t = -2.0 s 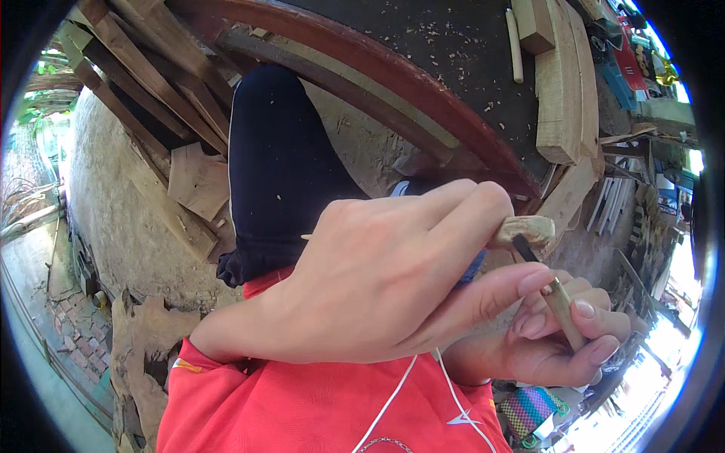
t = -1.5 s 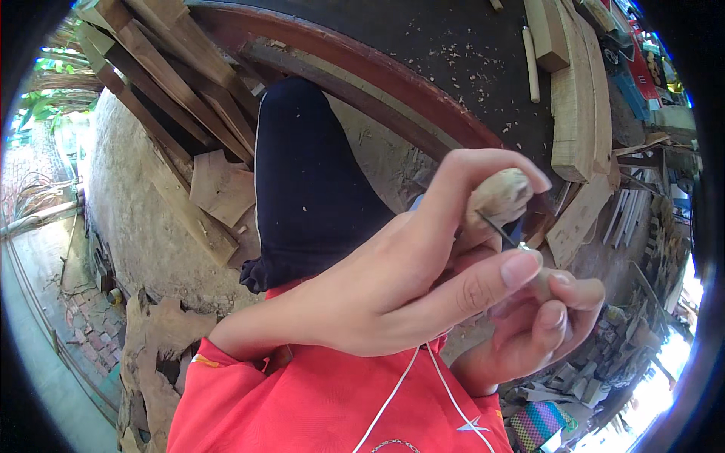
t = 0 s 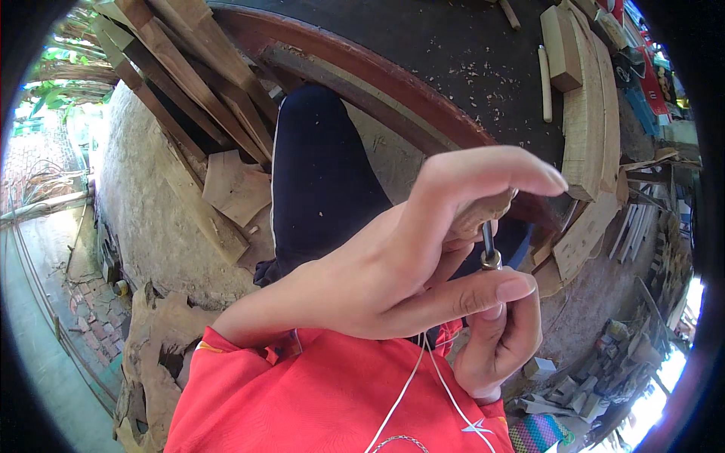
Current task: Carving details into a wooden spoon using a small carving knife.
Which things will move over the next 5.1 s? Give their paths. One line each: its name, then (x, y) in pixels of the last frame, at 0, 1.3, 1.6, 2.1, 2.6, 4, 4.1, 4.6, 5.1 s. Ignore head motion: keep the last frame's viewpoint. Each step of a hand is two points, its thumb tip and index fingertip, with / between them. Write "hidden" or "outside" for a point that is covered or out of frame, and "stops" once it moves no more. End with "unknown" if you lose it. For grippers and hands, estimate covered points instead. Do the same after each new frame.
carved wooden spoon: (478, 215) (471, 172) (511, 133) (507, 115) (513, 124) (517, 126) (502, 117) (491, 113) (496, 119)
small carving knife with pale wooden handle: (491, 258) (576, 226) (562, 199) (537, 164) (528, 137) (559, 155) (548, 159) (520, 133) (512, 121)
left hand: (508, 311)/(521, 162) (487, 209)/(470, 158) (498, 155)/(515, 108) (478, 135)/(498, 94) (491, 146)/(499, 107) (507, 146)/(501, 115) (498, 138)/(490, 106) (480, 135)/(487, 80) (485, 144)/(487, 93)
right hand: (478, 297)/(473, 276) (564, 258)/(569, 225) (558, 225)/(573, 194) (546, 189)/(542, 153) (547, 189)/(541, 144) (565, 169)/(563, 138) (558, 173)/(554, 142) (545, 162)/(529, 133) (528, 161)/(515, 122)

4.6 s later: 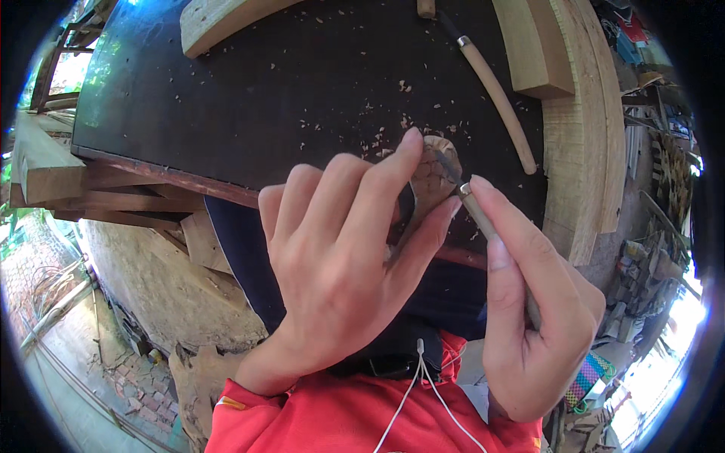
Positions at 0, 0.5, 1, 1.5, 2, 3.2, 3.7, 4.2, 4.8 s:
carved wooden spoon: (431, 181) (439, 188) (451, 190) (442, 190) (404, 185) outside outside outside (348, 437)
small carving knife with pale wooden handle: (476, 212) (463, 193) (484, 225) (466, 183) (517, 279) (405, 428) (408, 450) (404, 427) (409, 432)
left hand: (423, 208)/(413, 137) (431, 220)/(418, 158) (436, 222)/(420, 160) (435, 216)/(419, 154) (430, 211)/(402, 129) outside/(376, 441) outside outside outside/(375, 439)
right hand: (513, 255)/(491, 206) (486, 265)/(467, 199) (515, 281)/(495, 225) (503, 244)/(492, 181) (508, 324)/(515, 265) (396, 444)/(390, 437) outside/(392, 446) (398, 452)/(387, 431) (396, 451)/(394, 436)

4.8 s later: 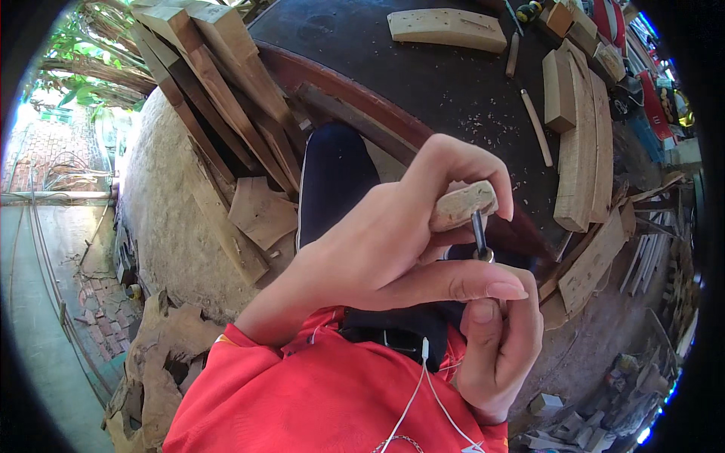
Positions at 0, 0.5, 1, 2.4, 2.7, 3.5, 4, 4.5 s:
carved wooden spoon: (459, 206) (446, 213) (447, 215) (414, 207) (466, 239) (503, 211) (489, 187) (494, 245)
small carving knife with pale wooden handle: (484, 254) (473, 246) (484, 246) (527, 250) (521, 250) (572, 204) (589, 195) (581, 240)
left hand: (493, 323)/(485, 187) (482, 296)/(471, 204) (493, 308)/(472, 204) (468, 314)/(448, 187) (457, 276)/(479, 191) (470, 238)/(469, 224) (455, 210)/(460, 192) (448, 263)/(454, 232)
right hand: (463, 297)/(467, 271) (452, 294)/(466, 262) (451, 292)/(465, 264) (510, 268)/(496, 255) (451, 253)/(479, 218) (509, 199)/(547, 163) (569, 189)/(563, 169) (563, 238)/(527, 191)

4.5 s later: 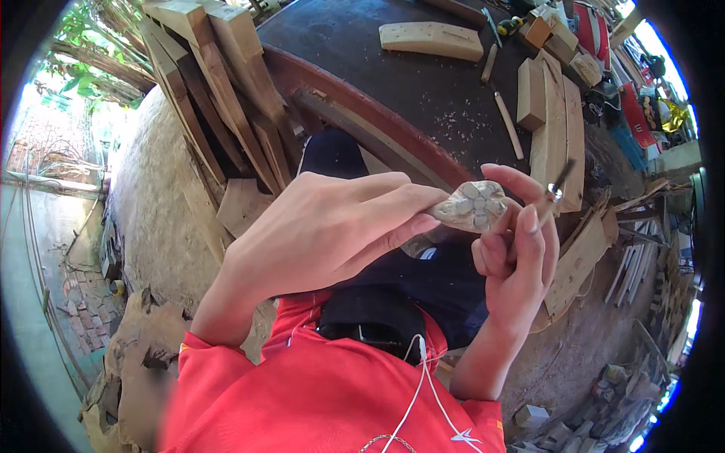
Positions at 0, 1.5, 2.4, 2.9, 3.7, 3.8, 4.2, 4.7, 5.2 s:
carved wooden spoon: (462, 210) (431, 113) (394, 111) (403, 149) (385, 179) (373, 193) (337, 199) (310, 167) (307, 179)
small carving knife with pale wooden handle: (546, 206) (496, 188) (499, 158) stops
carving chisel with darker wooden handle: (489, 61) (489, 61) (488, 83) (486, 100) (472, 211) (473, 214) (458, 230) (411, 268) (406, 254)
left hand: (420, 226)/(425, 199) (410, 120)/(414, 107) (375, 119)/(377, 105) (394, 159)/(392, 150) (309, 220)/(302, 134) (339, 284)/(310, 149) (378, 217)/(411, 162) (338, 219)/(386, 167) (348, 226)/(411, 175)
right hand: (526, 200)/(492, 167) (496, 208)/(508, 176) (493, 51)/(510, 49) (473, 81)/(482, 92) (436, 183)/(426, 191) (436, 185)/(420, 192) (418, 204)/(399, 203) (412, 213)/(379, 223) (419, 205)/(393, 204)

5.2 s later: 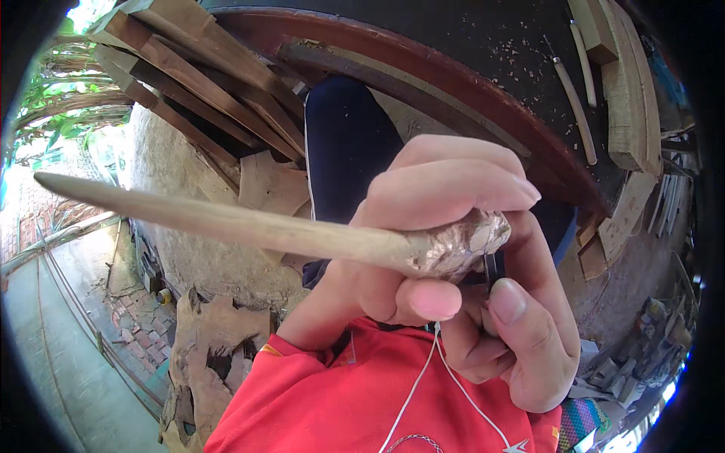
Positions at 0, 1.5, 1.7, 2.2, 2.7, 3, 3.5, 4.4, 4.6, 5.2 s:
carved wooden spoon: (323, 239) (324, 271) (329, 267) (324, 280) (318, 269) (309, 204) (305, 308) (317, 183) (325, 160) (384, 136)
carving chisel with darker wooden handle: (492, 283) (492, 282) (490, 281) (487, 283) (490, 291) (488, 296) (497, 291) (483, 263) (484, 267) (479, 279)
left hand: (423, 333)/(513, 187) (423, 347)/(517, 216) (417, 350)/(515, 219) (398, 373)/(509, 226) (397, 375)/(494, 235) (420, 357)/(497, 232) (442, 348)/(512, 234) (466, 280)/(483, 231) (471, 287)/(482, 237) (462, 286)/(476, 242)
right hand: (532, 253)/(462, 201) (523, 279)/(484, 196) (523, 284)/(478, 192) (514, 279)/(470, 205) (505, 299)/(472, 239) (500, 308)/(474, 221) (515, 282)/(479, 202) (506, 265)/(458, 212) (503, 271)/(458, 220) (499, 281)/(451, 228)

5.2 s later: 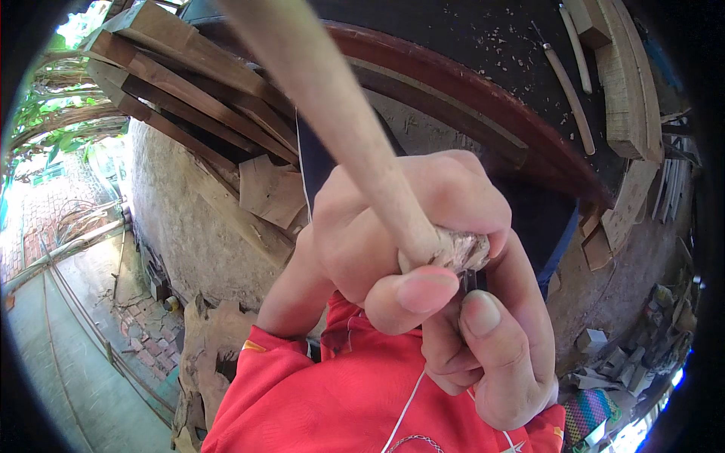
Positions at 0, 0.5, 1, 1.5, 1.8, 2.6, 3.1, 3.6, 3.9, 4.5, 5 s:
carved wooden spoon: (360, 142) (465, 141) (542, 129) (456, 263) (582, 55) (565, 26) (562, 43) (566, 62) (570, 72) (566, 88) (567, 80)
carving chisel with darker wooden handle: (470, 283) (475, 289) (485, 276) (483, 288) (477, 296) (478, 298) (482, 290) hidden hidden hidden (493, 303)
left hand: (441, 299)/(467, 244) (449, 290)/(472, 247) (456, 256)/(479, 234) (412, 46)/(497, 116) (419, 65)/(498, 116) (519, 110)/(529, 118) (517, 112)/(523, 104) (512, 112)/(513, 96) (503, 120)/(509, 91) (515, 144)/(511, 91) (502, 103)/(500, 70)
right hand: (486, 288)/(441, 230) (489, 289)/(436, 236) (501, 269)/(457, 217) (491, 300)/(455, 261) (492, 301)/(461, 240) (516, 319)/(458, 216) (495, 292)/(457, 224) (488, 295)/(450, 243) (488, 298)/(453, 251) (488, 302)/(457, 256) (499, 314)/(462, 252)

